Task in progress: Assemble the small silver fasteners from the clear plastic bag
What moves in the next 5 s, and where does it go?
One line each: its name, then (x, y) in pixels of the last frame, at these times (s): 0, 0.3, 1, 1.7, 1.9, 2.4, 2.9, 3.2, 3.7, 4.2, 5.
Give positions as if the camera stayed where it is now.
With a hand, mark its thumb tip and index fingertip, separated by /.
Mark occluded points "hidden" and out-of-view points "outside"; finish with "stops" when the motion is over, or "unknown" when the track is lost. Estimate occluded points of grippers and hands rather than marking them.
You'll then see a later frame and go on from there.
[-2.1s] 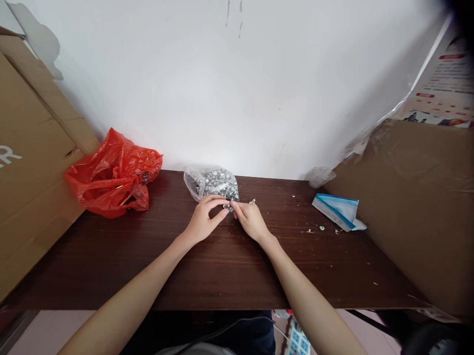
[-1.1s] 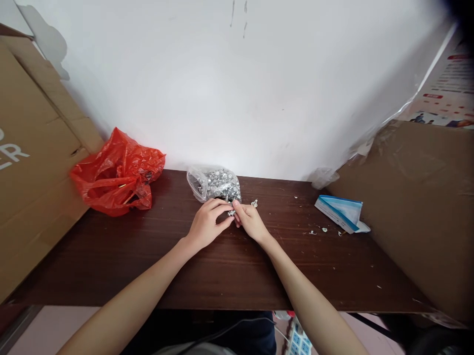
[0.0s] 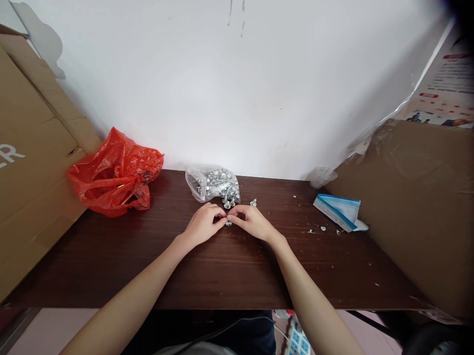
small silver fastener: (229, 223) (231, 226) (228, 213) (230, 208) (230, 209) (231, 212) (228, 208) stops
left hand: (226, 218)/(227, 221) (229, 224)/(229, 222) (226, 216)/(229, 213) (228, 211)/(229, 206) (228, 211)/(230, 207) (230, 214)/(232, 210) (227, 211)/(229, 206) (229, 213)/(232, 210) (230, 212)/(232, 209) (228, 209)/(230, 206) (227, 208)/(231, 206)
right hand: (228, 216)/(229, 221) (233, 229)/(233, 223) (231, 212)/(233, 219) (232, 210)/(233, 210) (234, 207)/(233, 212) (234, 205)/(237, 221) (230, 211)/(231, 215) (233, 206)/(237, 224) (232, 206)/(236, 219) (229, 212)/(230, 217) (230, 208)/(233, 222)

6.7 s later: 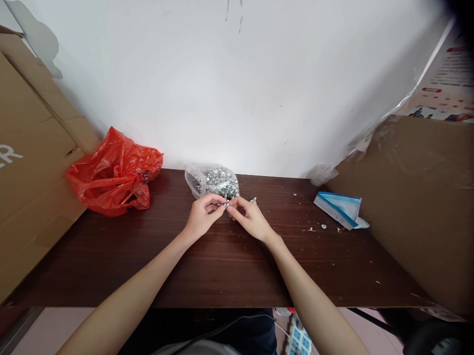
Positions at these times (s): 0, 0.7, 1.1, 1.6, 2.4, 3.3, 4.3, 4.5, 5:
small silver fastener: (227, 204) (227, 205) (223, 201) (223, 201) (225, 206) (228, 208) (231, 214) stops
left hand: (225, 207)/(225, 203) (226, 206)/(225, 203) (224, 203)/(222, 199) (224, 204)/(222, 199) (225, 206)/(224, 202) (226, 211)/(230, 206) (233, 215)/(233, 213) (231, 212)/(231, 216) (231, 215)/(230, 220)
right hand: (229, 208)/(228, 209) (228, 209)/(229, 206) (242, 195)/(240, 196) (297, 214)/(272, 231) (226, 211)/(225, 220) (228, 208)/(228, 225) (233, 202)/(239, 223) stops

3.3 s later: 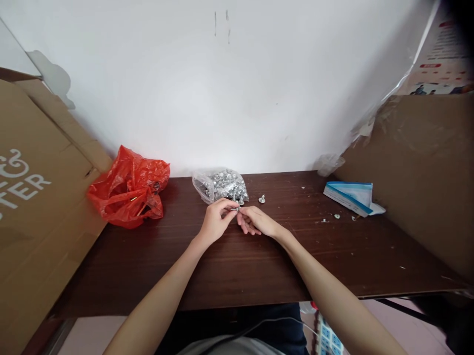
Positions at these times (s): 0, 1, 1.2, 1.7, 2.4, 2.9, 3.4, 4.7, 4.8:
left hand: (236, 212)/(239, 207) (243, 215)/(243, 214) (242, 212)/(242, 216) (242, 215)/(242, 220) (241, 215)/(241, 215) (240, 213)/(239, 220) (241, 213)/(240, 219) (242, 224)/(239, 218) (242, 224)/(239, 216)
right hand: (238, 208)/(240, 225) (242, 203)/(251, 223) stops

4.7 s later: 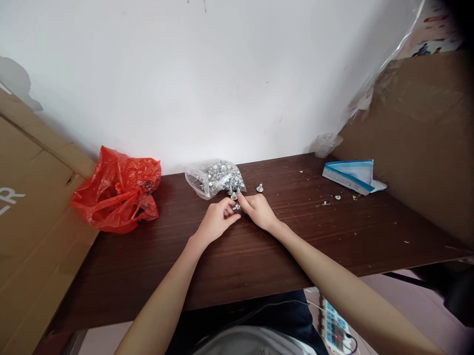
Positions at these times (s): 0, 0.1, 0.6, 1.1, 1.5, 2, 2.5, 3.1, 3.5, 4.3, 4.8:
left hand: (240, 216)/(237, 210) (241, 217)/(237, 209) (242, 217)/(239, 210) (242, 216)/(238, 205) (242, 215)/(238, 208) (242, 215)/(238, 205) (243, 215)/(237, 204) (245, 215)/(240, 208) (244, 216)/(241, 209) (244, 216)/(241, 215) (235, 208)/(239, 202)

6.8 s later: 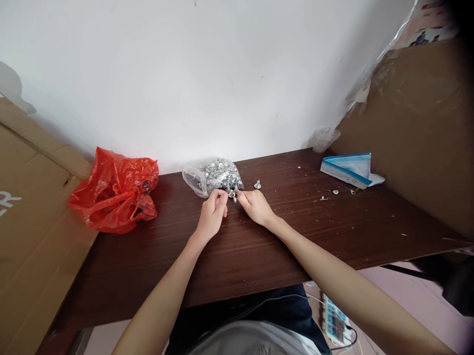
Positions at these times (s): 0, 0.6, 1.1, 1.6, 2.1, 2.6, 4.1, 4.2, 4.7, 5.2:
left hand: (226, 194)/(230, 199) (228, 194)/(236, 196) (228, 194)/(238, 213) (237, 201)/(237, 198) (230, 198)/(229, 192) (233, 198)/(231, 194) (237, 204)/(235, 198) (237, 205)/(235, 200) (232, 199)/(230, 194) (234, 201)/(232, 196)
right hand: (237, 192)/(243, 207) (237, 192)/(244, 206) (238, 191)/(244, 206) (234, 191)/(242, 209) (233, 190)/(232, 193) (232, 194)/(232, 195) (232, 197)/(240, 206) (232, 195)/(244, 209) (232, 198)/(234, 197) (234, 194)/(237, 196)

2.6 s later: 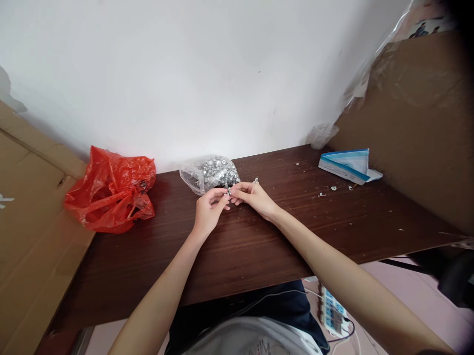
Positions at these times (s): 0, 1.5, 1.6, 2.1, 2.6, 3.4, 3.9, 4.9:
right hand: (229, 192)/(230, 193) (229, 196)/(238, 204) (230, 193)/(242, 207) (230, 196)/(231, 195) (232, 192)/(235, 194) (235, 189)/(238, 198) (233, 194)/(235, 198) (233, 190)/(238, 205)

